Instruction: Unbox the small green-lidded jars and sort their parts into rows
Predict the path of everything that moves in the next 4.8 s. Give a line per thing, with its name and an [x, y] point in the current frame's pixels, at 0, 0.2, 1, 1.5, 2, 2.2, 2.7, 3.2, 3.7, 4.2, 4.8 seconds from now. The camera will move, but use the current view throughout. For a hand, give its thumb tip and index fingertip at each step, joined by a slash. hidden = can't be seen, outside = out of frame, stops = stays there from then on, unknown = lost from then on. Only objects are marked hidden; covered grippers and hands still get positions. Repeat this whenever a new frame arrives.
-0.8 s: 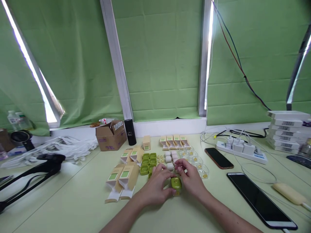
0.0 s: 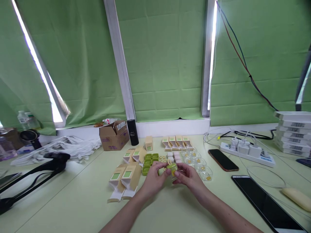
green jar lid: [172, 167] [172, 168] [170, 171] [170, 171] [179, 163] [173, 168] [171, 169] [161, 161] [157, 159] [158, 159] [158, 161]
clear jar with yellow label: [174, 172] [173, 175] [176, 174] [176, 174] [180, 170] [178, 170] [177, 170] [176, 167] [185, 156] [196, 174] [196, 175]
pale pink jar insert: hidden hidden hidden hidden [179, 168] [178, 169] [175, 170] [166, 163] [162, 160] [163, 160] [163, 162]
small cream pull tab: hidden hidden hidden hidden hidden [170, 166] [166, 167] [156, 159] [152, 157] [153, 157] [154, 159]
left hand: [171, 168]/[170, 166] [168, 166]/[168, 163] [166, 168]/[167, 172] [167, 168]/[168, 170] [164, 164]/[167, 163] [167, 167]/[169, 164] [168, 167]/[166, 170] [158, 158]/[156, 161] [156, 156]/[153, 159] [157, 157]/[155, 160] [159, 159]/[156, 163]
right hand: [175, 172]/[173, 167] [174, 174]/[173, 166] [172, 180]/[169, 167] [171, 180]/[170, 168] [185, 163]/[179, 165] [177, 174]/[175, 163] [174, 176]/[174, 162] [175, 174]/[176, 162] [190, 161]/[189, 162] [202, 175]/[198, 178] [200, 171]/[193, 166]

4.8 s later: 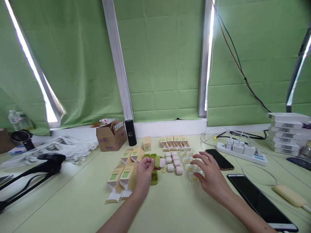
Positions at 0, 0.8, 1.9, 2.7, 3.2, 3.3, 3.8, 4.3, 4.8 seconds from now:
green jar lid: [157, 162] [162, 168] [164, 166] [162, 168] [163, 167] [162, 167] [166, 166] [160, 159] [159, 159]
pale pink jar insert: [162, 162] [166, 167] [168, 166] [167, 168] [167, 167] [167, 167] [172, 161] [179, 156] [176, 163]
left hand: [157, 159]/[154, 163] [162, 163]/[159, 169] [166, 169]/[167, 161] [165, 171]/[168, 163] [165, 169]/[169, 164] [166, 169]/[168, 163] [167, 170]/[166, 161] [160, 162]/[157, 155] [159, 162]/[155, 154]
right hand: [197, 171]/[190, 166] [171, 170]/[164, 163] [171, 170]/[166, 163] [171, 171]/[165, 163] [172, 170]/[165, 163] [171, 170]/[166, 163] [174, 164]/[171, 159] [183, 154]/[178, 153] [174, 167]/[172, 156]

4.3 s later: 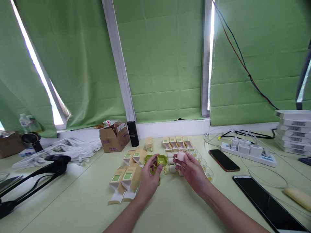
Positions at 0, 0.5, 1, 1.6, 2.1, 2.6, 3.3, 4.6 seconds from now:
green jar lid: [162, 160] [161, 160] [161, 159] [162, 160] [161, 160] [161, 160] [164, 162] [172, 168]
pale pink jar insert: [181, 157] [178, 164] [173, 173] [172, 175] [172, 174] [172, 173] hidden hidden
left hand: [162, 163]/[159, 155] [161, 163]/[157, 155] [161, 163]/[157, 155] [160, 164]/[157, 155] [161, 163]/[158, 155] [161, 163]/[157, 155] [165, 167]/[160, 157] [166, 169]/[168, 165]
right hand: [185, 155]/[180, 154] [176, 168]/[174, 157] [181, 181]/[173, 178] [179, 184]/[171, 173] [179, 182]/[171, 171] [179, 176]/[172, 171] [175, 171]/[171, 161] [173, 174]/[171, 164]

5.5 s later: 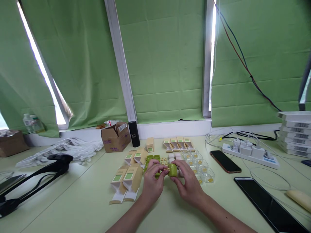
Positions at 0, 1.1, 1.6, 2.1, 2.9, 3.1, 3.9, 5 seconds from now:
green jar lid: [173, 170] [171, 170] [171, 169] [170, 171] [173, 172] [172, 172] [172, 170] [153, 157]
left hand: [166, 169]/[168, 171] [171, 171]/[169, 161] [172, 175]/[171, 162] [171, 176]/[172, 165] [171, 177]/[173, 166] [171, 176]/[172, 165] [170, 175]/[172, 164] [154, 159]/[153, 157]
right hand: [175, 177]/[172, 164] [174, 177]/[166, 164] [178, 175]/[171, 164] [178, 173]/[169, 169] [179, 170]/[174, 174] [178, 170]/[174, 175] [179, 170]/[175, 176] [168, 171]/[165, 175]

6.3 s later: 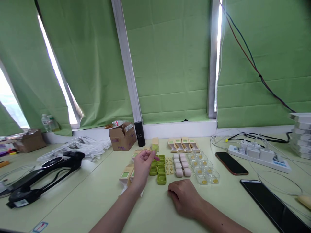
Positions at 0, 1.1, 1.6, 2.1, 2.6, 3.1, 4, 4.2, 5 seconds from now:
green jar lid: [155, 157] [153, 180] stops
small tan carton: [155, 146] [155, 146] [155, 146] [155, 146] [156, 145] [163, 143] [185, 188] [185, 188] [182, 177]
left hand: [156, 152]/[154, 158] [150, 183]/[151, 190] [150, 183]/[150, 185] [155, 148]/[150, 145] [159, 145]/[152, 140] [162, 144]/[158, 138] [168, 182]/[171, 168] [177, 191]/[175, 175] [181, 185]/[178, 170]
right hand: [173, 194]/[172, 197] [170, 194]/[165, 191] [170, 193]/[167, 194] [171, 197]/[171, 202] [171, 190]/[169, 191] [187, 162]/[182, 158] [194, 167]/[190, 172] [194, 168]/[190, 171] [195, 170]/[190, 164]

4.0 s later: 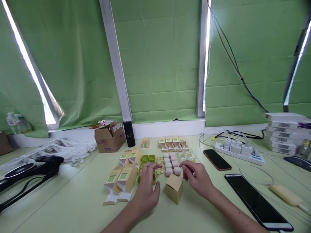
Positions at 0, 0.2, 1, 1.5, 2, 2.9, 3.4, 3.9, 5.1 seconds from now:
small tan carton: [174, 188] [174, 188] [171, 177] [172, 171] [170, 173] [172, 171] [171, 169] [172, 172] [167, 164]
left hand: [157, 184]/[161, 169] [166, 192]/[165, 176] [170, 186]/[168, 170] [169, 177]/[173, 172] [169, 180]/[172, 171] [167, 180]/[170, 164] [165, 178]/[167, 161] [169, 179]/[173, 165] [162, 173]/[162, 157]
right hand: [183, 166]/[179, 172] [183, 167]/[180, 171] [184, 169]/[179, 163] [181, 176]/[178, 163] [179, 178]/[176, 165] [190, 167]/[182, 162] [184, 173]/[178, 170] [176, 172]/[177, 175] unknown

